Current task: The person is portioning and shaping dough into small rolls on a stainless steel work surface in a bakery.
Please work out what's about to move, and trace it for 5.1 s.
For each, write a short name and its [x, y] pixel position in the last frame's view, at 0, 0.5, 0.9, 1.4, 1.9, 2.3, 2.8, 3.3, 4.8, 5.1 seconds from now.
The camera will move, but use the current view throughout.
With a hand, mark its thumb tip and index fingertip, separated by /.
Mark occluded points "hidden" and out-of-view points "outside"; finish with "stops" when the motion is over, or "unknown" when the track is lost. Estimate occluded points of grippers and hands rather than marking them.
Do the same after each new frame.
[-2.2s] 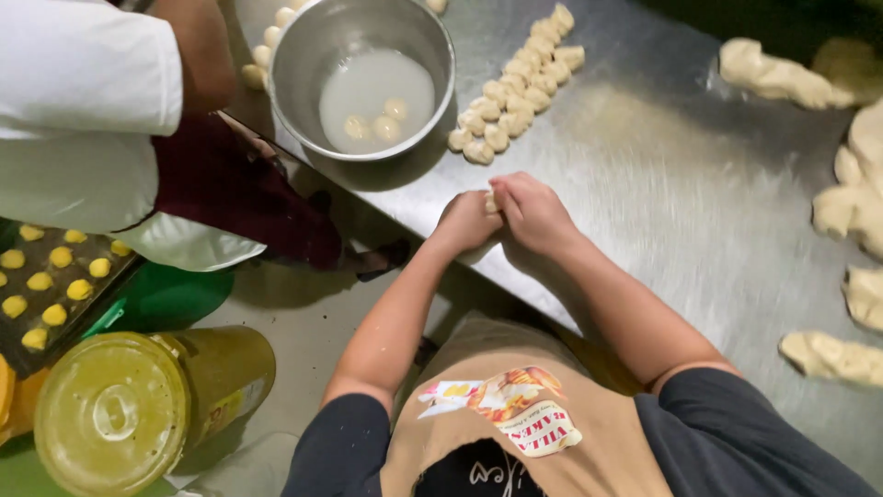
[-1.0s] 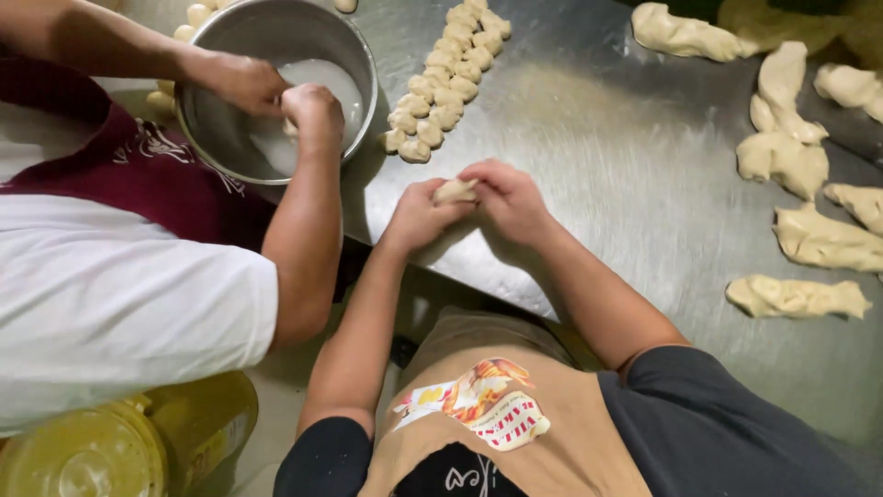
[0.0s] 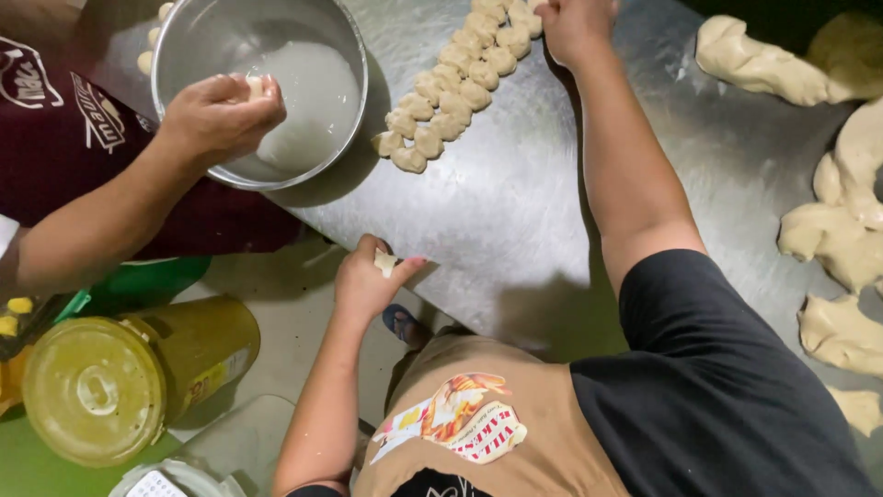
small lump of dough: [385, 261] [416, 291] [399, 288] [381, 286] [384, 322] hidden hidden hidden hidden hidden
long strip of dough: [766, 66] [766, 66] [766, 66] [766, 66] [775, 41] [534, 378] [577, 295] [567, 349] [415, 322] [457, 313]
small dough ball: [541, 7] hidden hidden hidden [559, 3] [559, 3] [559, 3] [559, 3] hidden hidden
left hand: [422, 261]/[383, 260] [431, 309]/[425, 278] [446, 271]/[439, 272] [391, 274]/[383, 297] [414, 308]/[386, 332] [544, 351]/[569, 333] [577, 266]/[593, 229] [622, 363]/[634, 308] [433, 259]/[403, 186] [465, 250]/[466, 249]
right hand: [540, 1]/[559, 15] [426, 298]/[410, 282] [418, 270]/[440, 277] [429, 197]/[439, 174] [755, 45]/[783, 31] [542, 363]/[552, 355] [599, 238]/[632, 214] [609, 336]/[602, 320] [419, 254]/[429, 259] [447, 247]/[473, 244]

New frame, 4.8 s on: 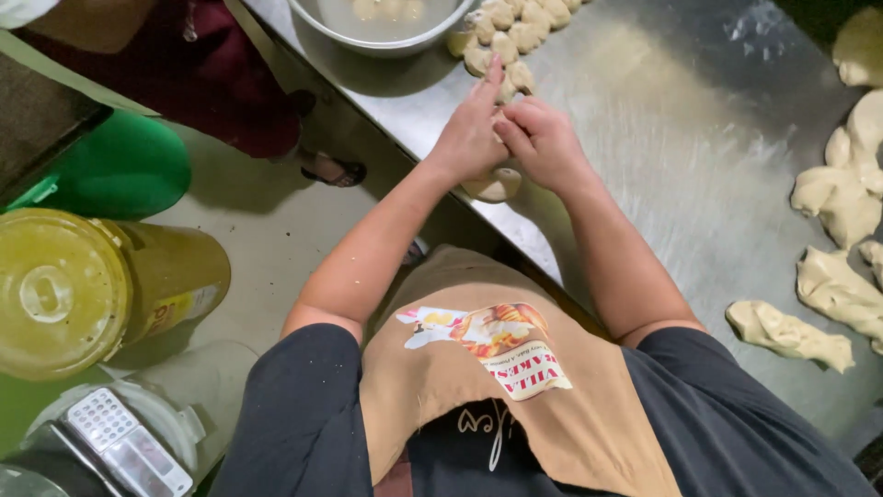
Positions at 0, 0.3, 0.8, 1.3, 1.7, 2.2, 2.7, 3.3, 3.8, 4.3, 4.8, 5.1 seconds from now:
long strip of dough: [493, 179] [528, 194] [537, 175] [553, 187] [509, 175] [490, 146] [504, 159] [533, 140] [462, 151] [523, 133] [523, 161] [527, 124]
left hand: [508, 133]/[496, 52] [524, 147]/[522, 149] [511, 158]/[491, 110] [539, 149]/[523, 149] [538, 119]/[477, 114] [511, 147]/[508, 122] [504, 127]/[489, 126] [524, 149]/[513, 89] [514, 144]/[505, 151] [513, 157]/[503, 109] [523, 167]/[512, 161] [511, 112]/[496, 122]
right hand: [500, 122]/[504, 132] [530, 116]/[537, 136] [524, 64]/[537, 58] [543, 102]/[535, 122] [548, 83]/[550, 69] [504, 116]/[497, 105] [501, 206]/[500, 212] [514, 133]/[504, 127] [523, 133]/[527, 169] [574, 27]/[573, 17] [527, 132]/[514, 143] [531, 155]/[534, 178]

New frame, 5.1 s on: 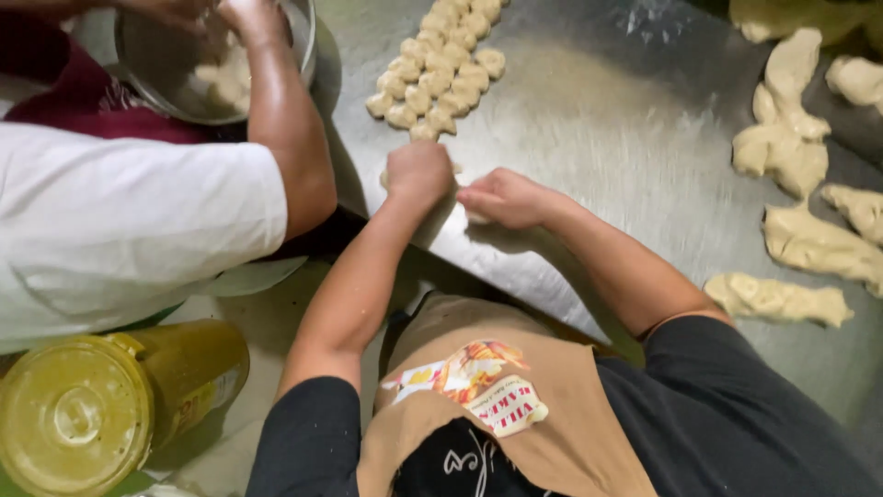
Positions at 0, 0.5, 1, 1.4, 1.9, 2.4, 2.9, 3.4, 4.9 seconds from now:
long strip of dough: [453, 171] [431, 165] [427, 140] [424, 120] [420, 145] [396, 159] [375, 172] [352, 288] hidden
long strip of dough: [778, 300] [778, 300] [778, 300] [778, 300] [778, 300] [778, 300] [778, 300] [778, 300] [593, 214]
small dough ball: [476, 215] [483, 125] [490, 43] [490, 43] [490, 43] [490, 43] [490, 43] hidden hidden
small dough ball: hidden hidden hidden [519, 19] [500, 20] [500, 20] [500, 20] hidden hidden
small dough ball: hidden hidden hidden hidden hidden hidden [496, 6] [507, 20] [507, 20]
left hand: [443, 160]/[435, 171] [432, 180]/[417, 117] [477, 166]/[469, 174] [463, 126]/[411, 120] [436, 157]/[411, 89] [439, 138]/[433, 145] [411, 177]/[377, 175] [372, 295]/[384, 277] [605, 158]/[593, 157]
right hand: [464, 198]/[476, 216] [480, 57]/[481, 62] [460, 130]/[478, 157] [520, 31]/[513, 15] [425, 143]/[415, 124] [440, 139]/[451, 174] [497, 6]/[498, 6] [770, 332]/[773, 326] [605, 174]/[630, 147]

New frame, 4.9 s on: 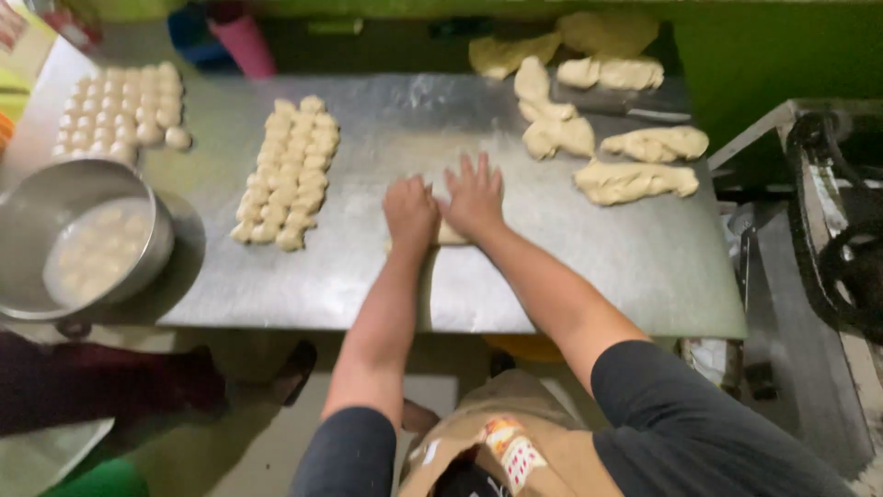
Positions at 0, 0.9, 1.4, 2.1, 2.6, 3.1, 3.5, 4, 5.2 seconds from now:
long strip of dough: [444, 232] [388, 284] [351, 277] [325, 257] [359, 279] [347, 298] [255, 322] [284, 318] [337, 307]
small dough ball: hidden hidden hidden hidden hidden hidden [333, 236] [293, 253] [293, 252]
left hand: [429, 187]/[420, 190] [422, 261]/[379, 190] [334, 207]/[340, 221] [303, 244]/[268, 205] [399, 263]/[388, 257] [348, 247]/[350, 262] [200, 279]/[199, 305] [270, 318]/[247, 271] [321, 286]/[313, 293]
right hand: [436, 199]/[446, 172] [400, 242]/[394, 237] [306, 189]/[342, 207] [300, 161]/[298, 169] [367, 245]/[356, 234] [341, 252]/[346, 264] [331, 236]/[323, 209] [292, 260]/[296, 248] [366, 396]/[344, 397]

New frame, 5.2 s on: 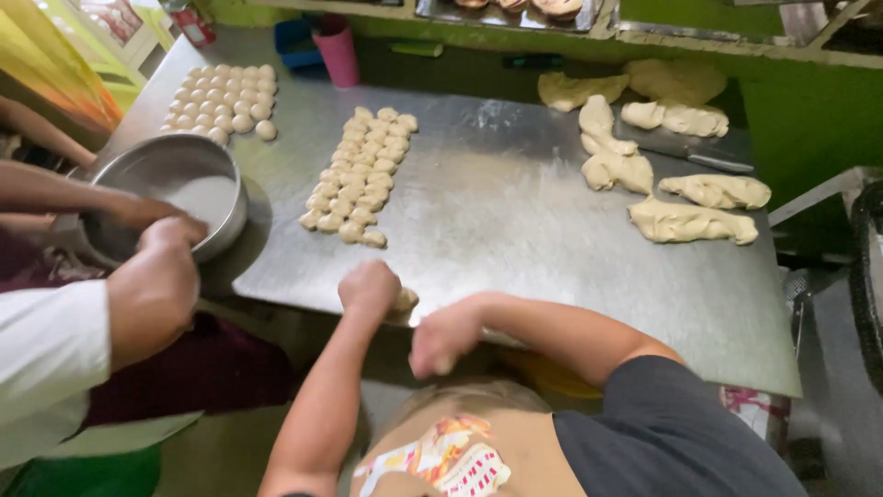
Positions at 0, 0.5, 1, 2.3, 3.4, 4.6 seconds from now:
long strip of dough: [402, 298] [335, 305] [346, 299] [353, 299] hidden [382, 276]
small dough ball: hidden [476, 286] [374, 228] stops
left hand: [391, 276]/[382, 282] [284, 248]/[289, 247] [318, 273]/[303, 261] [404, 268]/[404, 285] [429, 287]/[423, 293] [393, 295]/[388, 289]
right hand: [434, 380]/[412, 378] [467, 298]/[474, 271] [370, 229]/[369, 222] [389, 266]/[405, 281] [393, 263]/[409, 270] [373, 280]/[376, 267]

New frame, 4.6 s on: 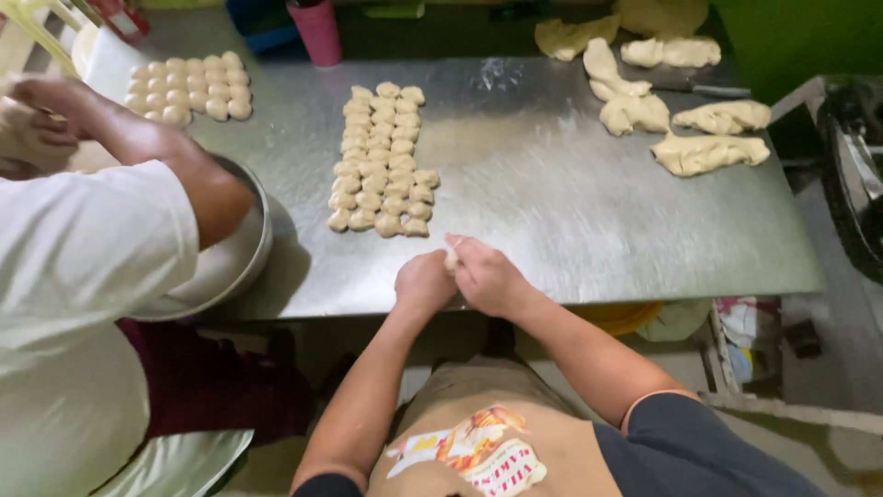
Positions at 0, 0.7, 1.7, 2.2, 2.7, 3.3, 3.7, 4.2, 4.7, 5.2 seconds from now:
long strip of dough: [450, 258] [379, 285] [375, 293] [372, 297] [400, 268] [375, 247] [360, 235] [378, 225] [394, 216] [374, 315]
small dough ball: hidden [460, 148] [415, 156] stops
small dough ball: hidden hidden hidden [441, 127] [412, 140] stops
left hand: [460, 275]/[448, 270] [403, 268]/[384, 289] [469, 278]/[460, 281] [400, 271]/[378, 309] [416, 271]/[367, 232] [366, 222]/[363, 230] [389, 237]/[346, 225] [413, 229]/[413, 242] [402, 210]/[384, 218] [393, 295]/[376, 314]
right hand: [453, 263]/[448, 249] [460, 156]/[462, 129] [440, 263]/[460, 274] [445, 135]/[444, 108] [401, 258]/[390, 255] [430, 294]/[437, 297] [408, 128]/[404, 131] [401, 210]/[398, 212] [440, 267]/[428, 269] [406, 112]/[403, 111]

